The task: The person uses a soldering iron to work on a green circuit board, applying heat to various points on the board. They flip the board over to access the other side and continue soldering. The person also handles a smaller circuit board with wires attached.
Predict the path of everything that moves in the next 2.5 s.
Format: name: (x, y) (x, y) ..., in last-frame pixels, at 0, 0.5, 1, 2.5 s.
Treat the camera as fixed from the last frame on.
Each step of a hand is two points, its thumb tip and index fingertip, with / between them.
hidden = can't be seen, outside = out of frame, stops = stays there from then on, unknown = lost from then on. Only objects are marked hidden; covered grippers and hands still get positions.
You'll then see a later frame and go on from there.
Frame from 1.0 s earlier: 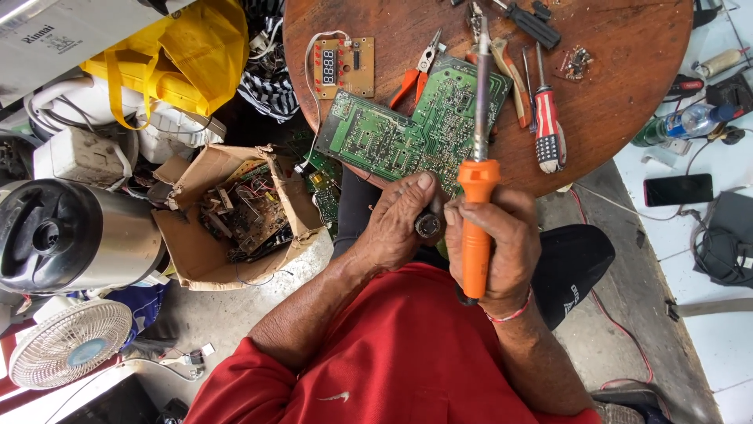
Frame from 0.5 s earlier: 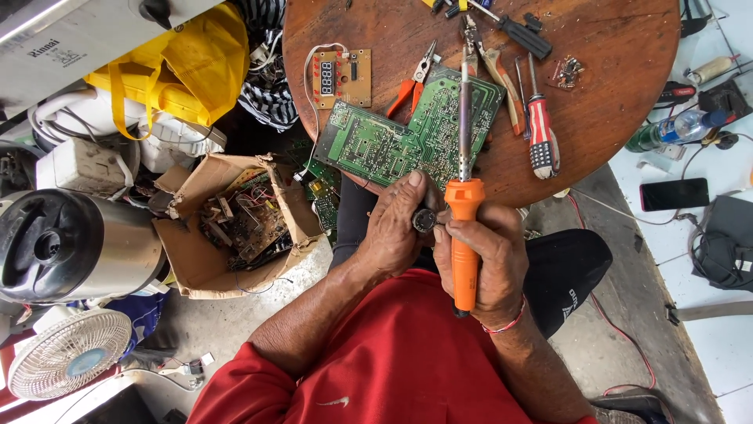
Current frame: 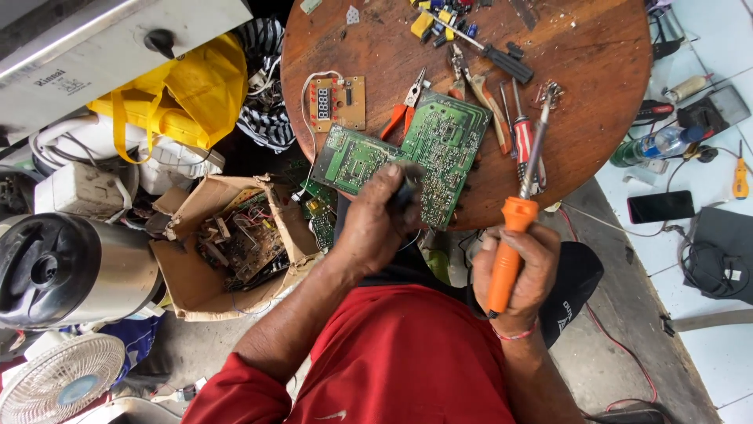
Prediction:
orange-handled soldering iron: (519, 214) (539, 262) (519, 243) (551, 264)
large green circuit board: (418, 159) (418, 159) (418, 159) (415, 122)
left hand: (394, 167)/(420, 170) (454, 64)/(464, 10) (419, 164)/(422, 94) (323, 147)/(415, 158)
right hand: (490, 238)/(506, 234) (516, 282)/(526, 279) (501, 267)/(510, 260) (525, 284)/(541, 279)

